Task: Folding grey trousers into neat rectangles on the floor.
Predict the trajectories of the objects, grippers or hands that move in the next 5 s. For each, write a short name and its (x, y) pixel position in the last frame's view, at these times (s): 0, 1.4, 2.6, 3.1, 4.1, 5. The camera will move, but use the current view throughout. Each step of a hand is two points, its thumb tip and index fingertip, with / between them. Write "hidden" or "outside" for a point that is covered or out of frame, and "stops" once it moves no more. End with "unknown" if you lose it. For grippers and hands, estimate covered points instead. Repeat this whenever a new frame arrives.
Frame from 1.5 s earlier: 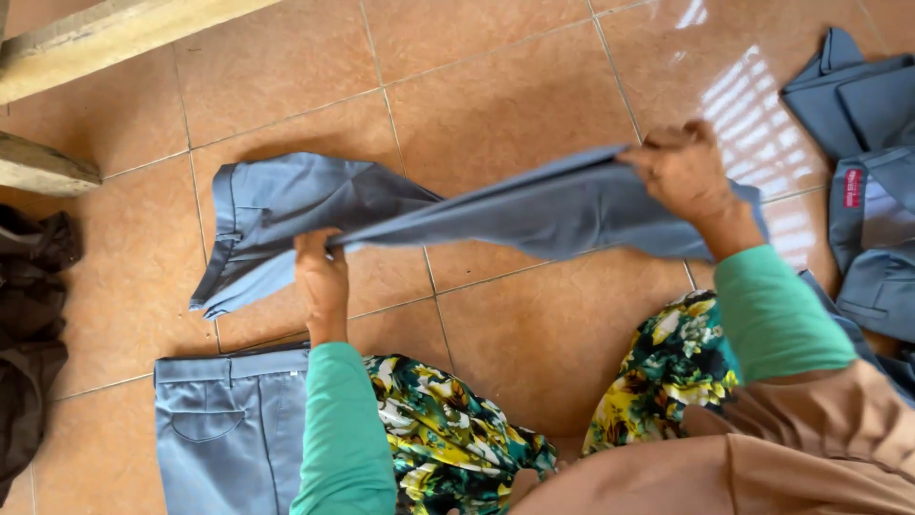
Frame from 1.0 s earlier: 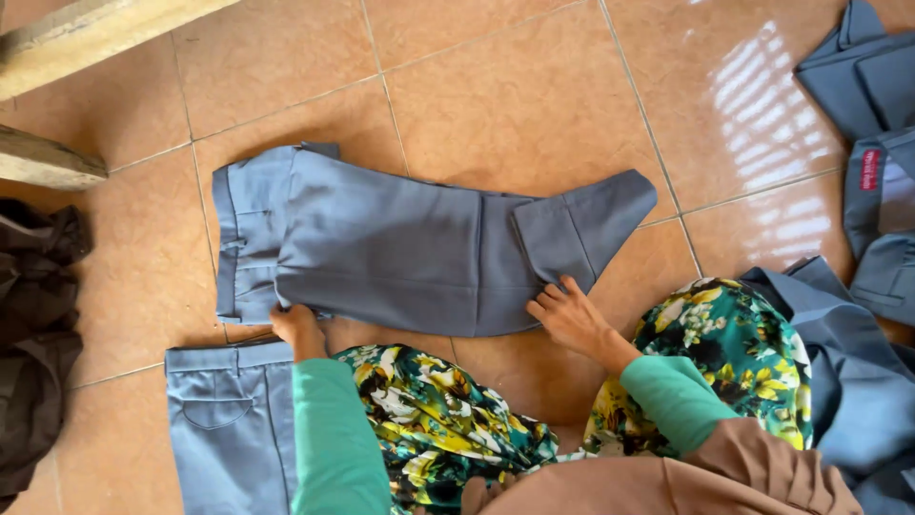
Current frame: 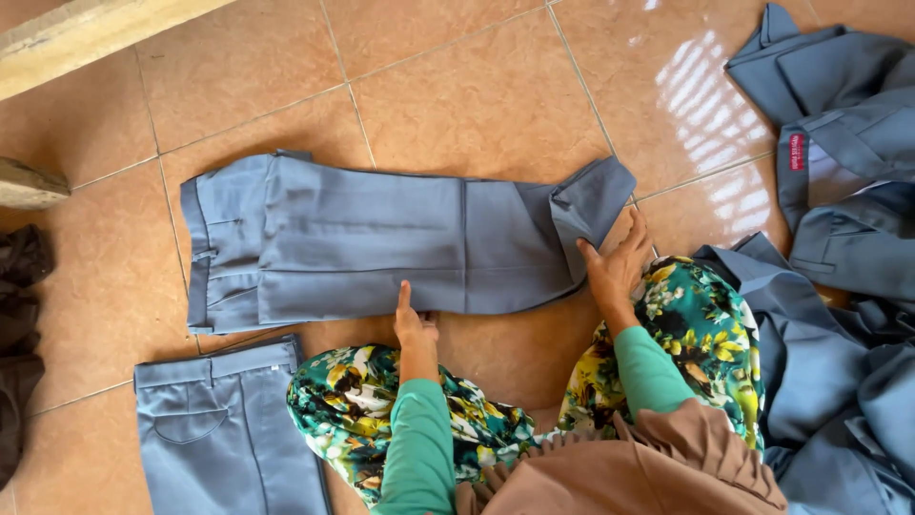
grey trousers: (400, 243) (408, 230) (432, 200) (417, 208) (488, 202) (439, 212)
left hand: (409, 276)/(408, 294) (379, 288)/(338, 285) (421, 158)/(414, 145) (462, 179)/(455, 154) (555, 234)/(534, 211) (455, 236)/(435, 229)
right hand: (581, 243)/(628, 213) (619, 199)/(626, 181) (615, 150)/(623, 127) (576, 174)/(588, 147) (734, 128)/(732, 88) (525, 193)/(532, 177)

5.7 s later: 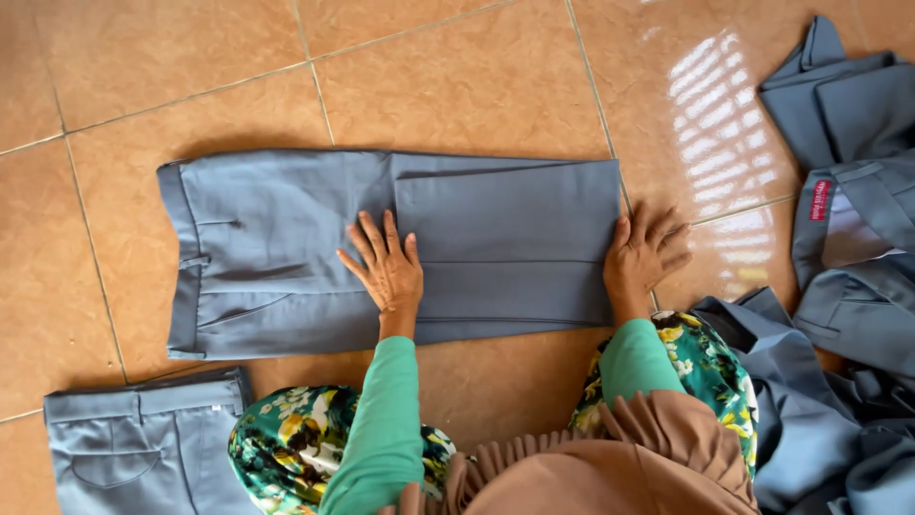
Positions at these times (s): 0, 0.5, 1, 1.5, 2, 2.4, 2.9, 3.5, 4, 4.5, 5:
grey trousers: (400, 246) (400, 246) (394, 246) (504, 296) (454, 269) (447, 282) (469, 267) (399, 329) (451, 244) (453, 248) (452, 253)
left hand: (413, 236)/(390, 210) (460, 209)/(447, 177) (441, 312)/(413, 285) (557, 332)/(549, 307) (355, 291)/(351, 288) (356, 321)/(328, 303) (408, 319)/(377, 314) (324, 397)/(338, 365) (473, 305)/(483, 328) (406, 310)/(373, 295) (487, 358)/(477, 349)
right hand: (616, 218)/(637, 198) (589, 190)/(601, 159) (591, 257)/(614, 239) (651, 274)/(662, 238) (424, 336)/(426, 301) (492, 319)/(505, 283) (487, 344)/(505, 286) (506, 368)/(471, 329) (493, 350)/(499, 319) (494, 354)/(481, 333) (561, 250)/(558, 238)

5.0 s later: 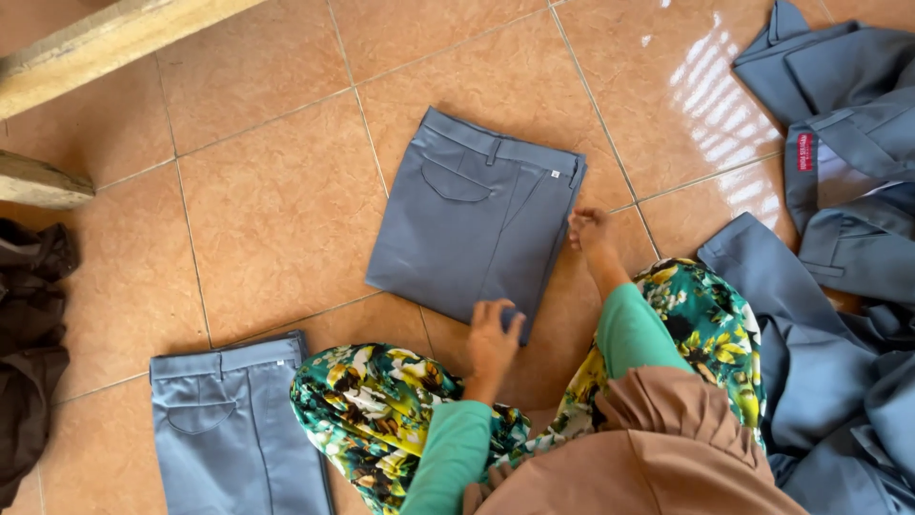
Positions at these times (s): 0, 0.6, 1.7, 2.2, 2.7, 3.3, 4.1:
grey trousers: (479, 222) (486, 217) (474, 225) (264, 311) (218, 459) (219, 462) (201, 466)
left hand: (515, 315)/(505, 306) (535, 330)/(525, 335) (470, 305)/(461, 302) (224, 394)/(208, 377) outside outside (253, 390)/(211, 393)
right hand: (579, 221)/(576, 213) (579, 182)/(590, 188) (554, 182)/(597, 168) (334, 204)/(345, 163) (290, 357)/(280, 323) (287, 373)/(277, 338) (269, 374)/(258, 340)

